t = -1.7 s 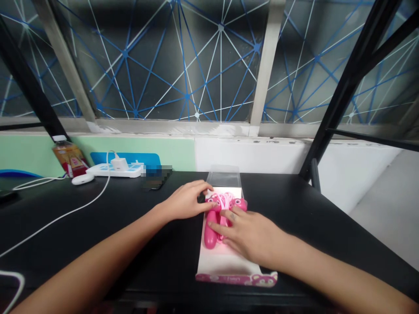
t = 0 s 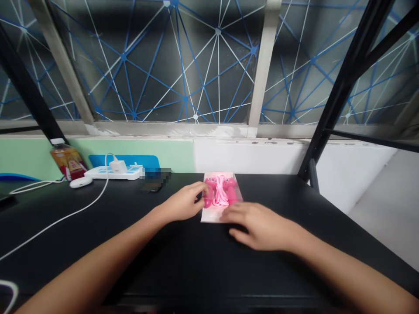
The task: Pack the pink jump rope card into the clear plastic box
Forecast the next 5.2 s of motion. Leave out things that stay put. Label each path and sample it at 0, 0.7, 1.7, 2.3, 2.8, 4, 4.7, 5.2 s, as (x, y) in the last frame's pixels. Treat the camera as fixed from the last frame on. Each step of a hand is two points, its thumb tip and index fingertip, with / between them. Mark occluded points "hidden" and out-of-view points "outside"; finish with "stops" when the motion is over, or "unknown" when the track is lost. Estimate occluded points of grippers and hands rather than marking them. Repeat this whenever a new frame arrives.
pink jump rope on backing card: (221, 195) (219, 194) (219, 194) (219, 193) (219, 194) (221, 195) (221, 200) (225, 213)
left hand: (205, 200)/(208, 201) (207, 203)/(209, 196) (208, 204)/(211, 198) (210, 204)/(212, 193) (208, 203)/(214, 197) (210, 205)/(218, 193) (211, 202)/(216, 194) (212, 194)/(214, 189)
right hand: (232, 232)/(220, 222) (237, 204)/(233, 198) (235, 228)/(227, 211) (235, 205)/(228, 194) (237, 203)/(227, 197) (238, 201)/(231, 198) (229, 232)/(223, 205) (241, 261)/(240, 268)

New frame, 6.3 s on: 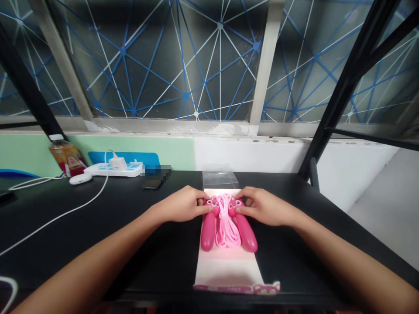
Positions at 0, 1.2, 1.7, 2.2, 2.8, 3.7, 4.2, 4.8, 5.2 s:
pink jump rope on backing card: (227, 232) (227, 232) (229, 226) (229, 224) (230, 216) (225, 194) (223, 190) stops
clear plastic box: (220, 180) (220, 180) (222, 178) (221, 179) (224, 180) (224, 187) (223, 190) stops
left hand: (215, 209)/(213, 208) (214, 211)/(208, 207) (210, 187)/(213, 177) (202, 189)/(210, 185) (210, 194)/(217, 187) (206, 197)/(216, 197) (211, 209)/(216, 193) (204, 206)/(213, 196) (207, 202)/(216, 194)
right hand: (237, 210)/(235, 202) (239, 211)/(236, 206) (228, 237)/(213, 226) (229, 237)/(213, 224) (223, 259)/(217, 239) (234, 236)/(220, 220) (239, 202)/(236, 184) (245, 208)/(237, 196) (240, 204)/(235, 200)

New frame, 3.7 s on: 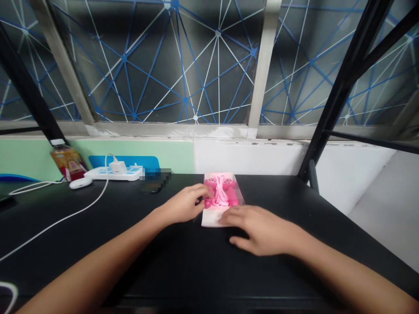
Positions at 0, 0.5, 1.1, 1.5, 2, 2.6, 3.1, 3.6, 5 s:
pink jump rope on backing card: (223, 198) (221, 194) (221, 196) (220, 195) (220, 194) (220, 196) (220, 195) (221, 197) (227, 217)
clear plastic box: (222, 191) (221, 194) (221, 195) (220, 195) (220, 194) (220, 195) (220, 195) (221, 197) (223, 181)
left hand: (204, 201)/(214, 200) (209, 212)/(214, 197) (202, 210)/(212, 200) (205, 206)/(214, 198) (206, 205)/(214, 198) (208, 207)/(214, 198) (205, 205)/(213, 202) (206, 207)/(216, 201) (216, 183)/(214, 182)
right hand: (231, 239)/(218, 224) (236, 205)/(234, 188) (242, 211)/(235, 199) (238, 207)/(233, 204) (235, 227)/(232, 212) (235, 206)/(229, 201) (238, 207)/(230, 201) (238, 204)/(232, 202) (246, 273)/(252, 277)

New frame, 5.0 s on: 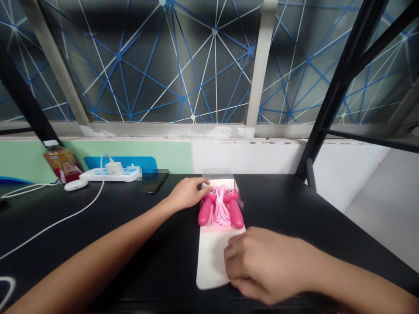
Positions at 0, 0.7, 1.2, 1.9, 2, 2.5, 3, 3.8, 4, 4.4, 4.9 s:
pink jump rope on backing card: (221, 225) (229, 224) (219, 232) (220, 230) (219, 231) (217, 229) (218, 230) (219, 221) (220, 212) (218, 213) (215, 201)
clear plastic box: (219, 184) (218, 182) (218, 182) (218, 182) (218, 182) (218, 182) (215, 183) (217, 187) (219, 191) (220, 193) (217, 197)
left hand: (211, 188)/(210, 186) (217, 207)/(217, 197) (207, 213)/(202, 209) (207, 212)/(201, 207) (207, 212)/(202, 207) (209, 210)/(206, 204) (199, 189)/(201, 187) (199, 199)/(204, 196) (202, 204)/(210, 200) (201, 202)/(212, 196) (201, 204)/(208, 202)
right hand: (240, 286)/(247, 291) (241, 204)/(239, 193) (230, 216)/(230, 209) (232, 210)/(226, 205) (231, 210)/(227, 204) (216, 248)/(204, 231) (220, 247)/(207, 234) (223, 230)/(208, 222) (225, 218)/(214, 213) (216, 267)/(210, 251) (230, 223)/(221, 220)

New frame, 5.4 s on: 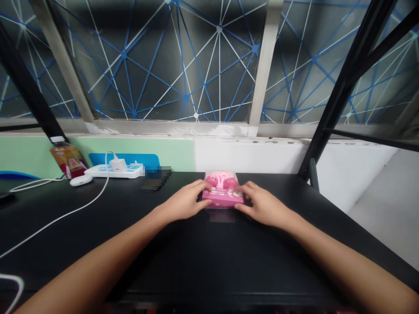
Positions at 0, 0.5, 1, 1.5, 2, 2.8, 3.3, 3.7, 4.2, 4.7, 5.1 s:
left hand: (210, 202)/(213, 191) (207, 198)/(209, 194) (206, 202)/(208, 194) (207, 200)/(213, 192) (214, 209)/(217, 194) (208, 201)/(215, 195) (205, 207)/(215, 197) (213, 208)/(219, 189) (215, 203)/(218, 200) stops
right hand: (237, 205)/(233, 191) (237, 198)/(235, 195) (240, 204)/(235, 195) (236, 221)/(232, 208) (236, 205)/(234, 200) (239, 203)/(228, 194) (239, 204)/(230, 196) (238, 201)/(230, 194) (240, 203)/(231, 190) (239, 200)/(232, 189) (239, 199)/(232, 188)

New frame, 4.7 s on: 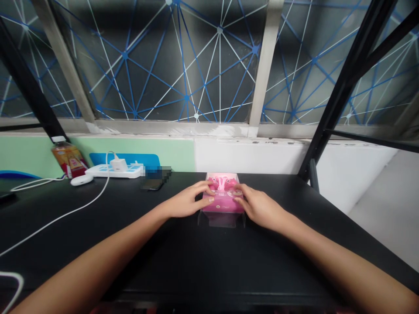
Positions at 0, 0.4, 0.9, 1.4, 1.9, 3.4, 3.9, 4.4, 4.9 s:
pink jump rope on backing card: (222, 193) (222, 193) (221, 196) (216, 198) (226, 201) (221, 224) stops
clear plastic box: (222, 194) (222, 194) (221, 193) (219, 191) (226, 187) (216, 177) (216, 177) (217, 177) (214, 180)
left hand: (213, 201)/(215, 200) (212, 203)/(216, 198) (212, 197)/(215, 199) (208, 192)/(212, 194) (219, 193)/(218, 189) (210, 203)/(203, 201) (215, 200)/(214, 194) (204, 187)/(204, 189) (206, 190)/(209, 177)
right hand: (238, 199)/(231, 189) (238, 198)/(231, 188) (236, 214)/(232, 183) (223, 226)/(221, 207) (240, 243)/(228, 242) (232, 204)/(229, 199) (223, 237)/(209, 221) (229, 235)/(212, 227) (229, 238)/(214, 230)

